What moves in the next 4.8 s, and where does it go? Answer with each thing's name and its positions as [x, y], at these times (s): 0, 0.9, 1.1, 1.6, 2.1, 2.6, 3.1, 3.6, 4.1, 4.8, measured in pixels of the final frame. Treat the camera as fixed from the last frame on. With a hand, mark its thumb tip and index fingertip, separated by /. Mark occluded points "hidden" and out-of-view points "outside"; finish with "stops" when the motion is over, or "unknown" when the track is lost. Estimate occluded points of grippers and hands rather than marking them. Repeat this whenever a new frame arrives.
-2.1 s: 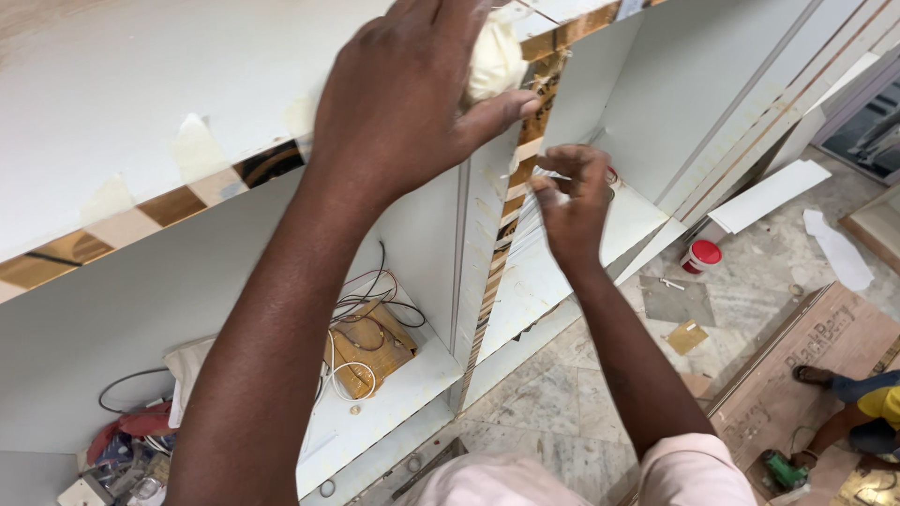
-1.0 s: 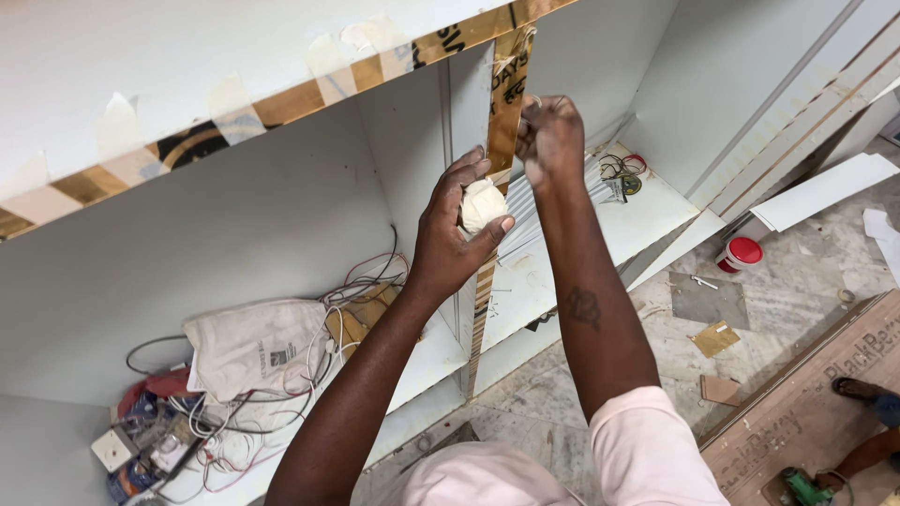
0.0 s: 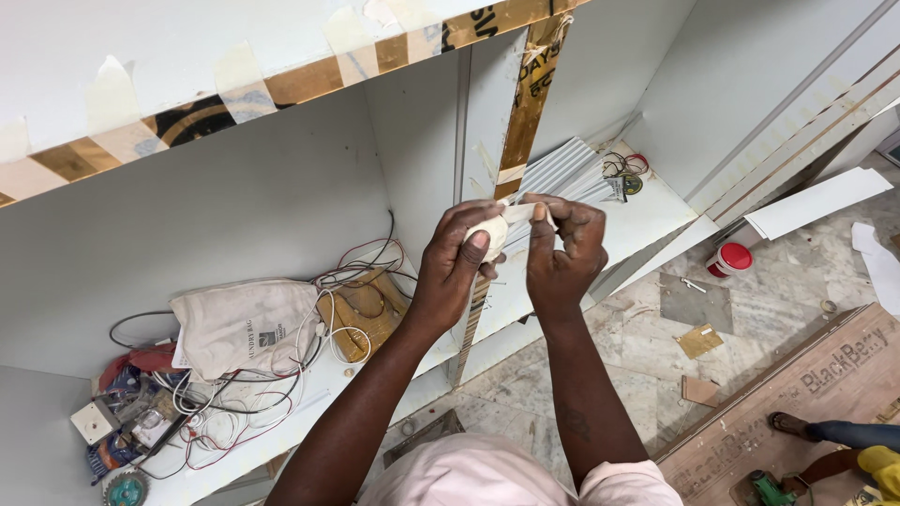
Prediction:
ball of crumpled masking tape: [487, 238] [492, 252] [484, 249] [491, 260] [496, 225] [492, 227] [492, 231] [492, 238] [488, 250] [450, 253]
strip of masking tape: [510, 174] [510, 174] [510, 174] [510, 174] [511, 170] [516, 167] [513, 170] [513, 167] [512, 168] [493, 195]
left hand: [480, 234]/[497, 210] [486, 247]/[493, 214] [490, 248]/[499, 225] [499, 233]/[506, 234] [525, 222]/[481, 160] [523, 222]/[486, 163] [523, 229]/[485, 166] [519, 237]/[482, 171] [516, 255]/[510, 233] [449, 229]/[455, 227]
right hand: [538, 211]/[554, 212] [484, 274]/[489, 239] [497, 261]/[505, 227] [530, 149]/[516, 139] [525, 144]/[520, 139] [545, 154]/[550, 147] [523, 154]/[520, 152] [529, 158]/[524, 157] [536, 164]/[535, 150] [486, 214]/[491, 212]

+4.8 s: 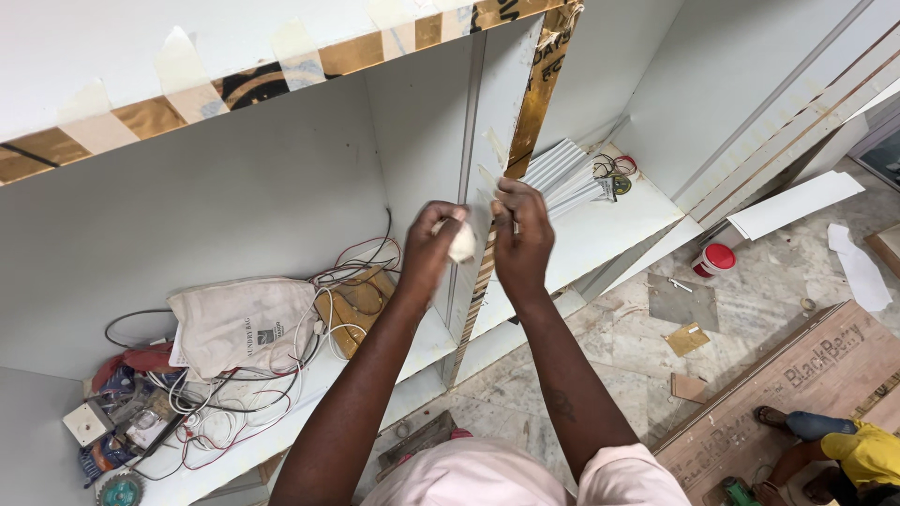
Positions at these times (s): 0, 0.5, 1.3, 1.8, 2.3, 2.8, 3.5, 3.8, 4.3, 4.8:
ball of crumpled masking tape: [460, 240] [473, 252] [422, 235] [444, 262] [479, 302] [481, 270] [467, 275] [454, 273] [454, 263] [393, 249]
strip of masking tape: [509, 177] [369, 204] [446, 239] hidden hidden hidden hidden hidden hidden hidden
strip of masking tape: [508, 187] [508, 187] [508, 187] [508, 187] [508, 187] [508, 187] [514, 184] [515, 185] [511, 195] [414, 189]
left hand: [459, 217]/[464, 216] [434, 228]/[473, 229] [398, 224]/[417, 207] [431, 226]/[445, 242] [488, 268]/[493, 269] [487, 247]/[488, 230] [471, 247]/[475, 236] [456, 245]/[459, 236] [455, 243]/[458, 237] [380, 239]/[388, 222]
right hand: [497, 200]/[501, 199] [388, 254]/[379, 239] [462, 237]/[463, 244] [463, 277]/[472, 224] [557, 175]/[551, 177] [522, 165]/[515, 160] [535, 183]/[538, 181] [521, 189]/[531, 170] [518, 203]/[531, 218] [417, 224]/[413, 211]

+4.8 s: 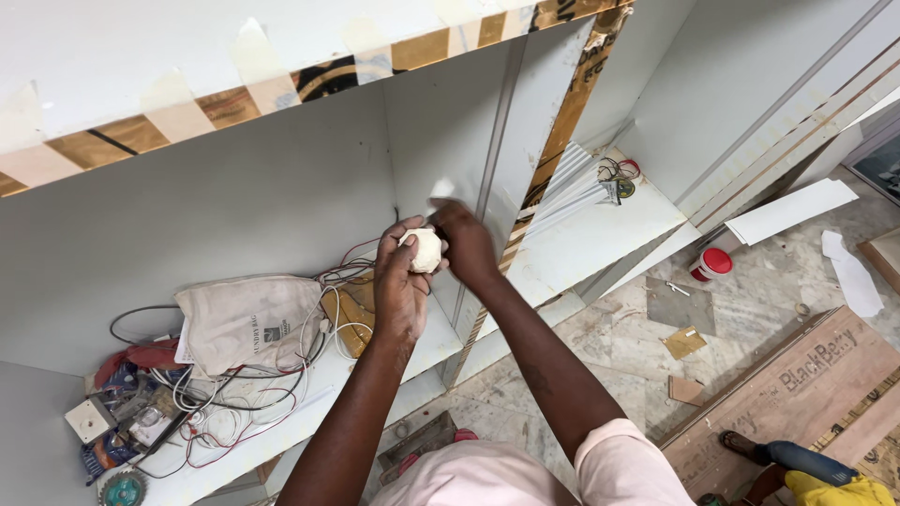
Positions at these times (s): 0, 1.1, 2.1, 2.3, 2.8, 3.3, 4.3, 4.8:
ball of crumpled masking tape: [420, 250] [448, 254] [460, 252] [463, 266] [477, 275] [532, 314] [503, 292] [501, 294]
strip of masking tape: [442, 190] [479, 243] hidden hidden hidden hidden hidden hidden
left hand: [409, 239]/[416, 222] [436, 238]/[444, 232] [443, 236]/[453, 226] [436, 237]/[460, 237] [444, 257]/[464, 259] [525, 302]/[537, 295] [510, 275]/[507, 262] [508, 277]/[506, 266]
right hand: [441, 224]/[438, 212] [500, 238]/[499, 246] [483, 262]/[480, 270] [486, 281]/[482, 243] [474, 305]/[495, 263] [568, 273]/[560, 222] [526, 212]/[515, 186] [525, 209]/[516, 187]

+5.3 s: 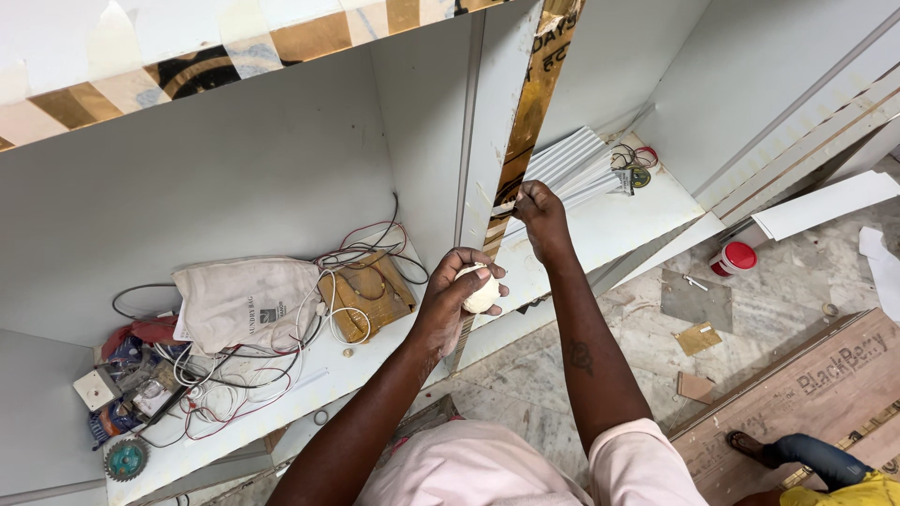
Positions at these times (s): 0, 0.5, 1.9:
right hand: [519, 196]/[515, 197] [534, 203]/[539, 194] [521, 193]/[513, 190]

